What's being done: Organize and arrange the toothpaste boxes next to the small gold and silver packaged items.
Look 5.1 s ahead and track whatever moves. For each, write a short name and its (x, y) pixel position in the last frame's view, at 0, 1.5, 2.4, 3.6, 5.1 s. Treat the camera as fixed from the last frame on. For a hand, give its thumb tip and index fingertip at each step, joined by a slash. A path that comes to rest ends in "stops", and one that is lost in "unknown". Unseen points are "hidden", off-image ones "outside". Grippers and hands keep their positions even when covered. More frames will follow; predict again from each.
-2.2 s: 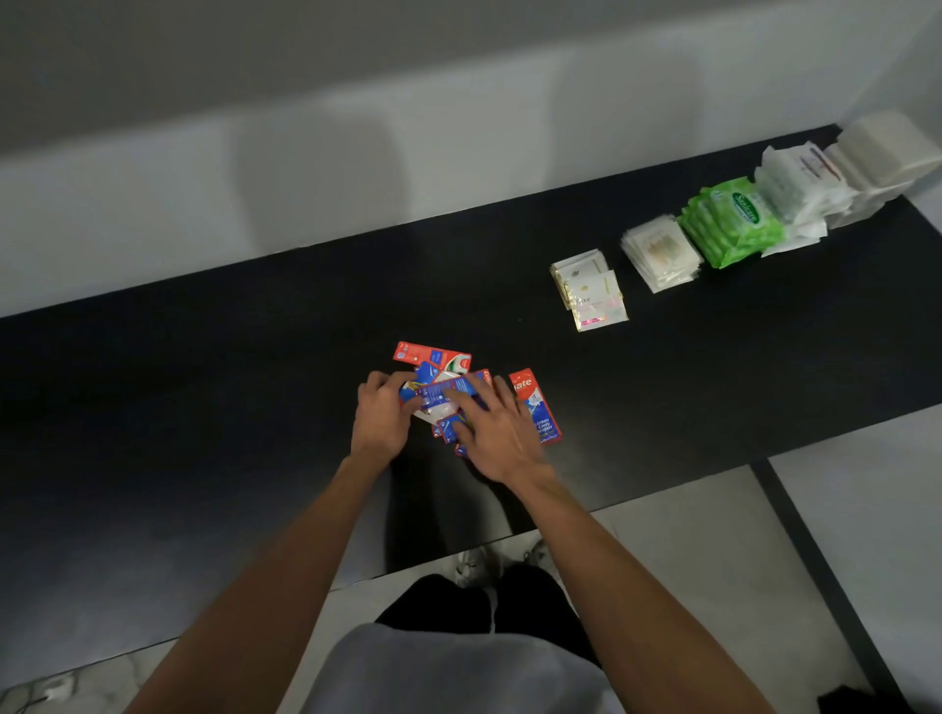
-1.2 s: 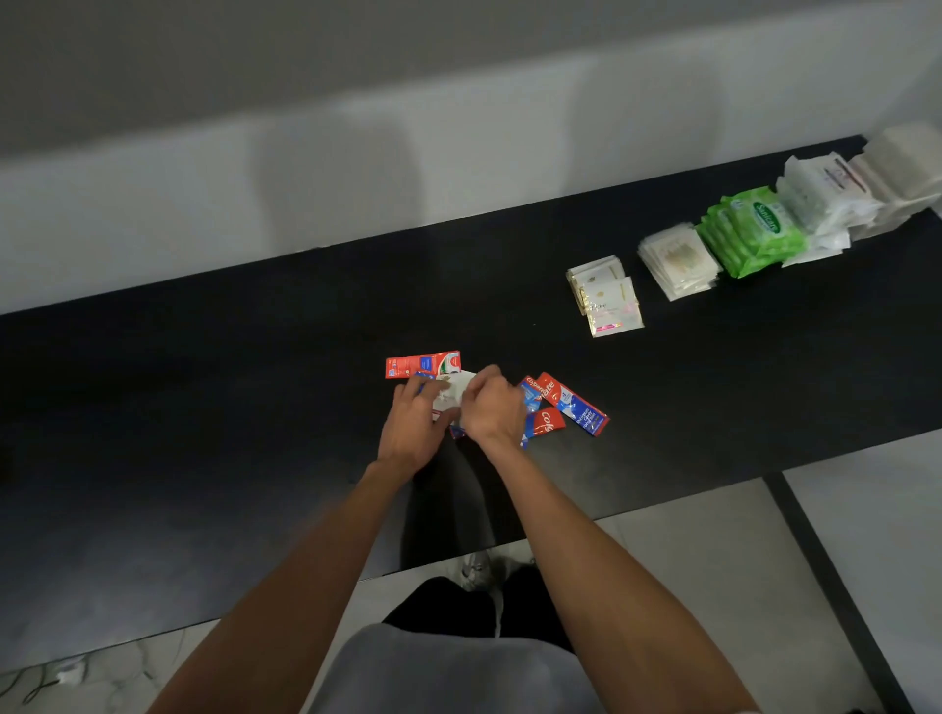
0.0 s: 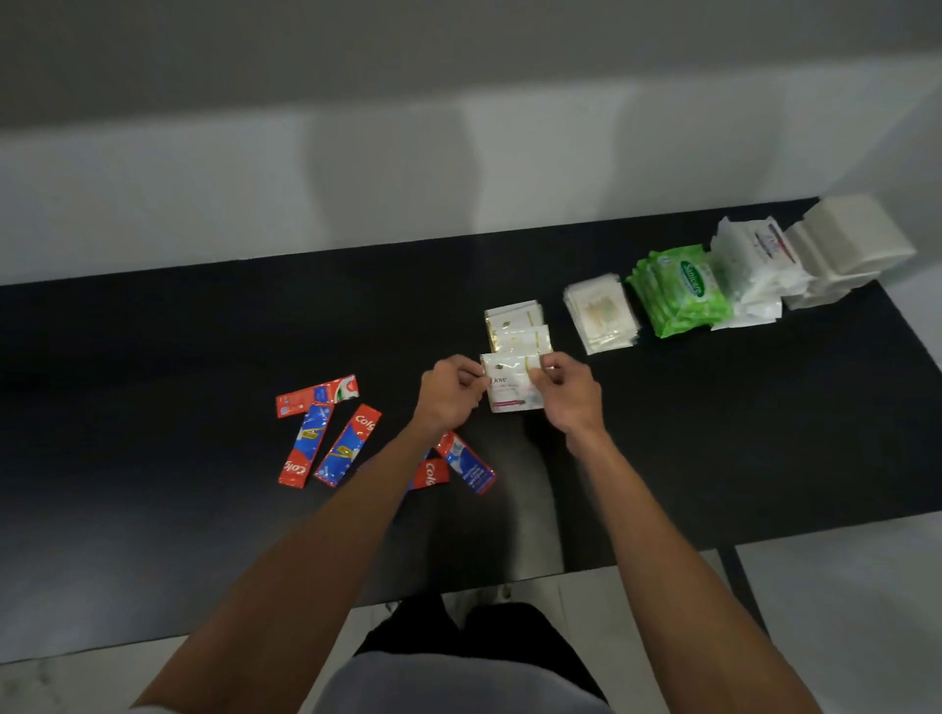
red and blue toothpaste pack with red back: (316, 396) (316, 396) (316, 396) (316, 396) (289, 401)
red and blue toothpaste pack: (427, 474) (427, 474) (427, 474) (427, 474) (425, 363)
red and blue toothpaste pack: (467, 462) (447, 447) (440, 369) (430, 359) (419, 345)
red and blue toothpaste pack: hidden (413, 444) (414, 381) (416, 362) (408, 357)
left hand: (483, 381)/(479, 374) (409, 458)/(404, 436) (405, 377)/(399, 355) (413, 407)/(417, 394) (356, 382)/(361, 362)
right hand: (536, 370)/(533, 368) (459, 453)/(466, 435) (443, 395)/(452, 370) (428, 414)/(431, 401) (432, 373)/(439, 364)

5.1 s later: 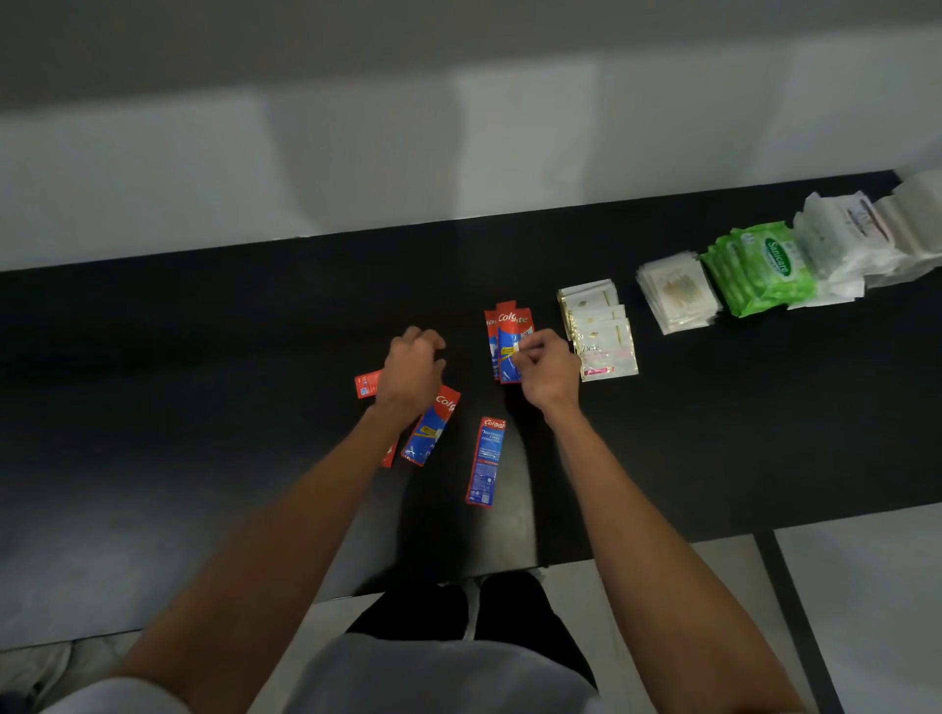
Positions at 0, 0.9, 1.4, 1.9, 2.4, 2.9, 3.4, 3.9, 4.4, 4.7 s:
red and blue toothpaste pack with red back: (377, 383) (455, 347) (490, 343) (510, 340) (524, 342) stops
red and blue toothpaste pack: (389, 455) (389, 455) (389, 455) (389, 455) (389, 455) (389, 455) (389, 455) (387, 426) (386, 426) (391, 405)
red and blue toothpaste pack: (509, 345) (498, 327) (498, 327) (499, 337) (501, 345) stops
red and blue toothpaste pack with blue back: (486, 461) (486, 461) (486, 461) (486, 461) (486, 461) (486, 461) (481, 462) (487, 447) (516, 437) (535, 398)
left hand: (439, 363)/(441, 342) (438, 328)/(441, 321) (478, 330)/(489, 325) (505, 336)/(514, 324) (502, 378)/(495, 330) (493, 365)/(489, 334) (435, 425)/(439, 413) (393, 437)/(382, 410) (380, 439)/(378, 417) (390, 405)/(395, 390)
right hand: (516, 355)/(523, 345) (456, 364)/(462, 351) (495, 377)/(503, 359) (528, 359)/(531, 346) (536, 349)/(543, 339) (527, 352)/(536, 346) (485, 443)/(499, 426) (474, 465)/(504, 447) (527, 439)/(527, 429) (543, 400)/(549, 393)

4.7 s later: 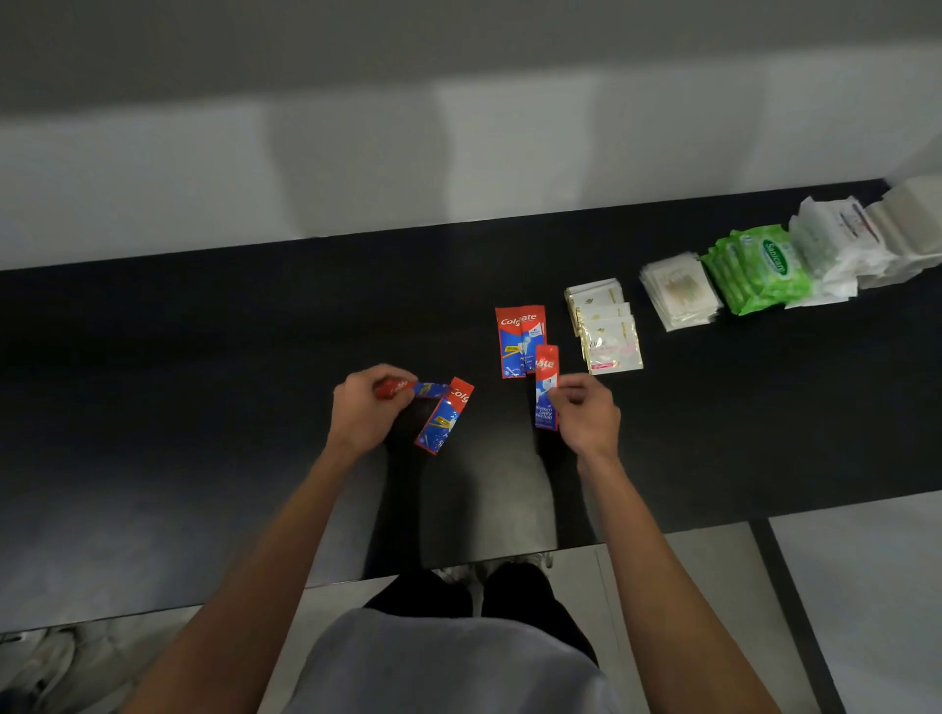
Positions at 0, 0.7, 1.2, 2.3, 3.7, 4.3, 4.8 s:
red and blue toothpaste pack: (414, 389) (479, 346) (484, 346) (510, 336) (510, 336) hidden hidden
red and blue toothpaste pack: (445, 415) (445, 415) (445, 415) (453, 408) (504, 392) (523, 332) (523, 333)
red and blue toothpaste pack with blue back: (546, 387) (534, 334) (537, 316) (534, 322) (540, 334) stops
left hand: (408, 393)/(413, 379) (464, 337)/(453, 321) (467, 331)/(465, 312) (443, 403)/(441, 393) (492, 401)/(489, 388) (506, 346)/(496, 329) (503, 347)/(491, 332)
right hand: (553, 391)/(559, 384) (544, 336)/(553, 324) (512, 328)/(507, 344) (522, 354)/(528, 333) (516, 417)/(519, 407) (549, 342)/(557, 327) (538, 352)/(551, 324)

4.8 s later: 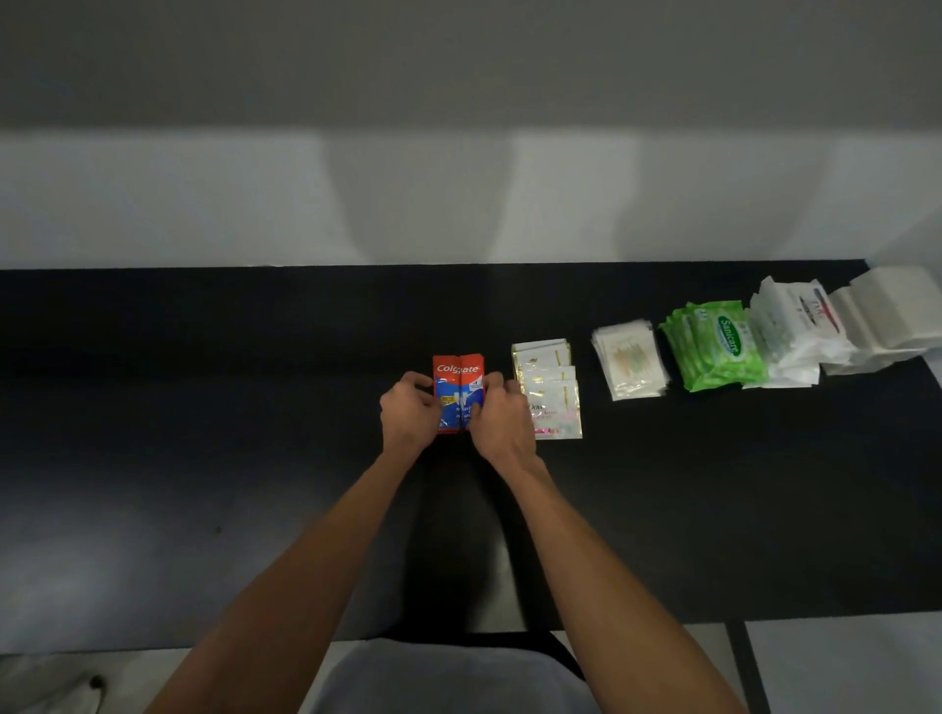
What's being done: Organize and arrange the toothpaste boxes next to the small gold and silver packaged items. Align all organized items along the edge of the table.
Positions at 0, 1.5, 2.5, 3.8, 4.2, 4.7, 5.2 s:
stack of white plastic boxes: (889, 317) (889, 317) (892, 319) (891, 273) (892, 269) (900, 268) (914, 268)
left hand: (434, 401)/(425, 383) (712, 423)/(710, 393) outside/(878, 323) (931, 252)/(896, 275) (936, 243)/(881, 268) (935, 247)/(906, 272) outside/(891, 265)
right hand: (468, 411)/(487, 382) (807, 425)/(811, 413) outside outside outside outside outside

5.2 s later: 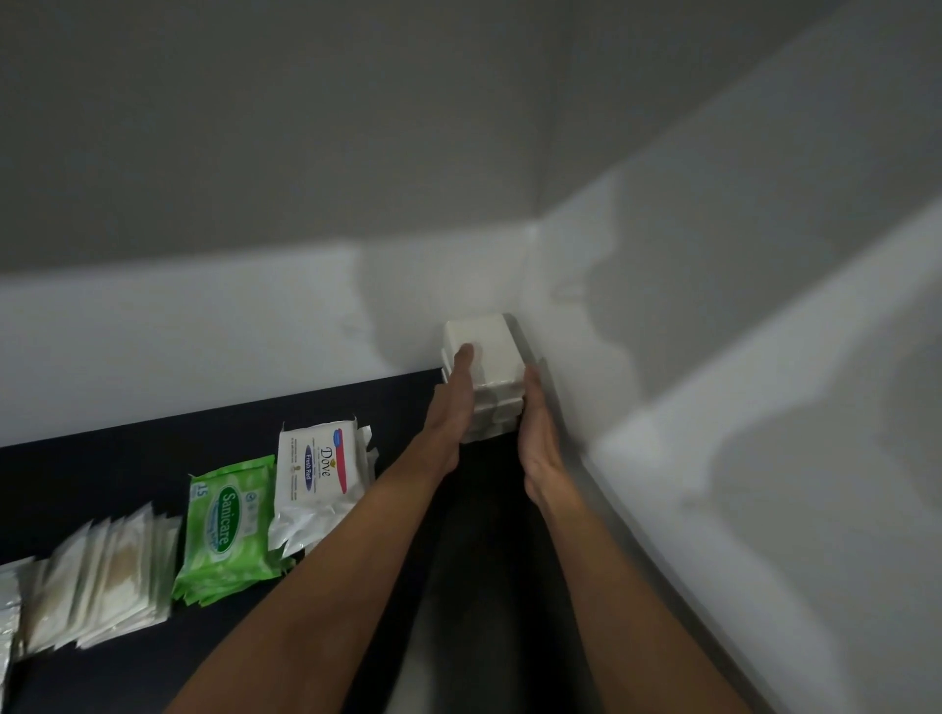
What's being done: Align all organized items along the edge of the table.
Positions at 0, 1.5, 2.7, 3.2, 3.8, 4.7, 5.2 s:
stack of white Dove wipe packs: (319, 480) (345, 482) (377, 507) (378, 505) (382, 504) (377, 502) (390, 464)
left hand: (472, 340)/(474, 370) (317, 487)/(309, 464) (392, 589)/(349, 487) (374, 576)/(349, 493) (367, 572)/(344, 485) (353, 516)/(381, 517) (372, 471)/(395, 472)
right hand: (532, 368)/(511, 368) (349, 476)/(356, 479) (377, 543)/(401, 481) (369, 577)/(393, 477) (390, 563)/(405, 482) (395, 525)/(410, 492) (408, 478)/(420, 483)

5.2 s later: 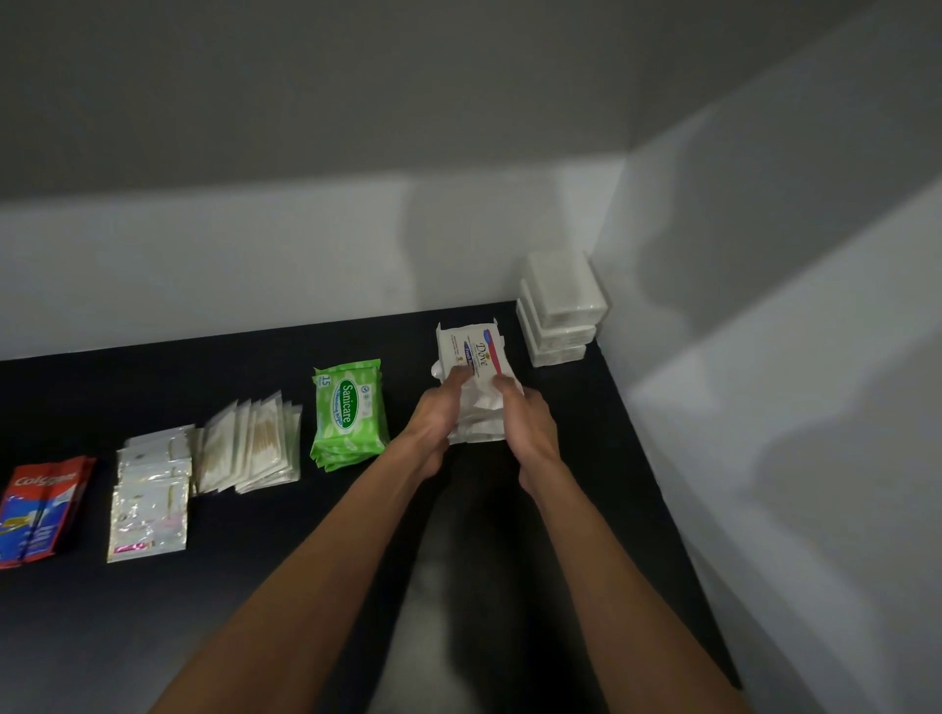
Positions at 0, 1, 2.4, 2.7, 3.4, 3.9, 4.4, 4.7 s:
stack of white Dove wipe packs: (475, 375) (481, 322) stops
left hand: (471, 372)/(486, 377) (478, 312)/(491, 321) (451, 310)/(457, 333) (350, 342)/(347, 334) (325, 421)/(343, 412) (348, 484)/(331, 423) (331, 451)/(323, 427) (351, 459)/(338, 424)
right hand: (498, 381)/(503, 391) (496, 320)/(499, 343) (513, 341)/(512, 363) (445, 376)/(451, 381) (362, 413)/(371, 399) (354, 464)/(372, 412) (359, 452)/(373, 418) (356, 460)/(378, 410)

